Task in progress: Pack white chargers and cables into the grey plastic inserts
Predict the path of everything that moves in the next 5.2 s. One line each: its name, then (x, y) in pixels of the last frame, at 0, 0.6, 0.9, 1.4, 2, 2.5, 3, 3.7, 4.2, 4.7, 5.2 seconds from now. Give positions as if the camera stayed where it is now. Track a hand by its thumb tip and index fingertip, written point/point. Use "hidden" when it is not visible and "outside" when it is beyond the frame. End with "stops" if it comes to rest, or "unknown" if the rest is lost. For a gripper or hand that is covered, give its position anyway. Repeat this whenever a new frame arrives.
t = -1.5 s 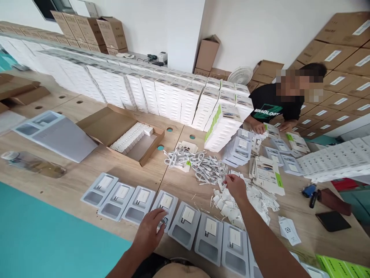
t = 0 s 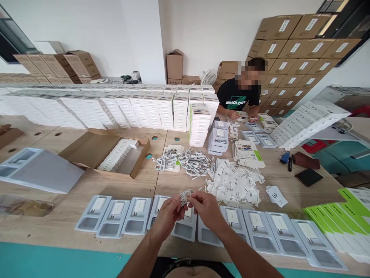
white coiled cable: (185, 198) (185, 199) (185, 202) (186, 197) (184, 213) (181, 229) (185, 232) stops
white coiled cable: hidden hidden hidden hidden hidden hidden hidden (189, 168) (189, 192) (186, 199) (185, 204)
left hand: (181, 195)/(179, 209) (187, 204)/(186, 195) (185, 200)/(186, 211) (185, 198)/(187, 203) (188, 210)/(189, 216) (176, 233)/(179, 232) (185, 237)/(183, 239) (175, 186)/(178, 190) (185, 185)/(186, 199) (181, 195)/(185, 202) (185, 205)/(186, 198)
right hand: (188, 196)/(189, 202) (196, 197)/(191, 193) (197, 197)/(193, 198) (192, 190)/(192, 195) (191, 209)/(190, 207) (188, 234)/(188, 238) (192, 204)/(191, 205) (198, 165)/(197, 168) (196, 188)/(197, 192) (189, 198)/(188, 203) (194, 200)/(190, 201)

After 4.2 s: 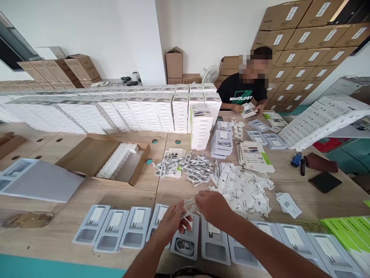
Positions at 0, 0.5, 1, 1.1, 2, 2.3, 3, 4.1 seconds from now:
white coiled cable: (190, 207) (187, 215) (186, 221) (187, 220) (189, 221) (190, 221) (213, 248) (209, 247)
left hand: (185, 200)/(187, 214) (182, 209)/(185, 216) (186, 223)/(187, 213) (185, 220)/(187, 221) (187, 221)/(188, 231) (189, 220)/(190, 230) (201, 240)/(203, 234) (167, 171)/(161, 167)
right hand: (197, 201)/(199, 206) (189, 214)/(189, 219) (195, 216)/(192, 217) (195, 216)/(191, 217) (194, 217)/(192, 220) (196, 214)/(194, 218) (222, 250)/(221, 250) (216, 245)/(209, 238)

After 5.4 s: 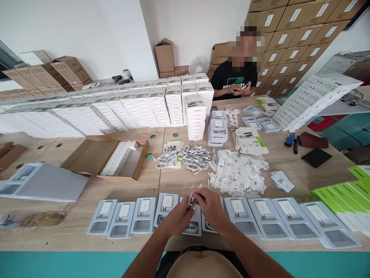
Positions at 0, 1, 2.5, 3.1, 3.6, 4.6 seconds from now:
white coiled cable: (191, 199) (191, 203) (206, 213) (248, 227) (240, 227) hidden
left hand: (192, 210)/(195, 205) (192, 205)/(189, 210) (208, 218)/(207, 219) (213, 214)/(214, 207) (169, 171)/(172, 167) (155, 162)/(153, 165)
right hand: (195, 193)/(192, 196) (200, 203)/(195, 202) (210, 216)/(213, 213) (255, 224)/(254, 223) (244, 240)/(239, 231) (231, 223)/(225, 212)

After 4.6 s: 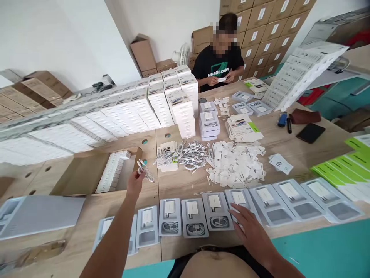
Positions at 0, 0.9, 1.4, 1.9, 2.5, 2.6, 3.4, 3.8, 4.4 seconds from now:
white coiled cable: (145, 171) (201, 207) (201, 209) (198, 206) (201, 206) (203, 203) (202, 204) (202, 206) (207, 204)
white coiled cable: (145, 171) (182, 222) (176, 244) (177, 255) (178, 255) (175, 251) (175, 254) (180, 254) (190, 246)
left hand: (148, 171)/(147, 174) (188, 204)/(194, 215) (199, 212)/(194, 220) (198, 213)/(197, 216) (199, 212)/(205, 208) (197, 211)/(204, 204) (195, 210)/(196, 216) (198, 207)/(197, 214) (206, 208)/(206, 211)
right hand: (236, 221)/(228, 210) (202, 205)/(203, 204) (216, 201)/(209, 200) (204, 202)/(204, 207) (210, 201)/(206, 195) (210, 205)/(205, 191) (213, 203)/(215, 209) (207, 198)/(207, 204) (215, 201)/(214, 206)

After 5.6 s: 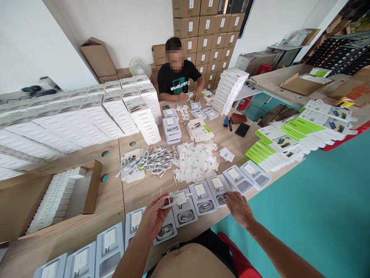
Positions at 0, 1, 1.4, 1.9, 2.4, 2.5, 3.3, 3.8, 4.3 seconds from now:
white coiled cable: (175, 200) (178, 207) (174, 206) (173, 203) (173, 197) (174, 196) (171, 202) stops
left hand: (165, 198)/(167, 193) (173, 206)/(172, 214) (168, 208)/(172, 212) (166, 201)/(171, 205) (164, 203)/(166, 207) (164, 205)/(168, 206) (162, 208)/(162, 210) (162, 208)/(164, 211) (161, 207)/(167, 209)
right hand: (228, 199)/(224, 196) (183, 200)/(184, 206) (176, 200)/(176, 202) (174, 198)/(175, 198) (177, 197)/(173, 193) (175, 199)/(172, 189) (178, 202)/(176, 206) (168, 198)/(169, 202) (170, 205)/(171, 198)

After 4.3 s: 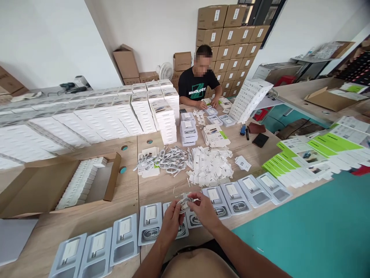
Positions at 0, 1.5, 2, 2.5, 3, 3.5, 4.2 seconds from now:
white coiled cable: (185, 202) (259, 201) stops
white coiled cable: hidden hidden (162, 155) (175, 146) (253, 190) (251, 182) (235, 183)
left hand: (181, 203)/(185, 206) (193, 186)/(191, 183) (165, 159)/(163, 157) (173, 151)/(175, 152) (237, 180)/(241, 179) (260, 185)/(251, 185) (229, 182)/(229, 193)
right hand: (189, 202)/(189, 196) (267, 208)/(261, 198) unknown

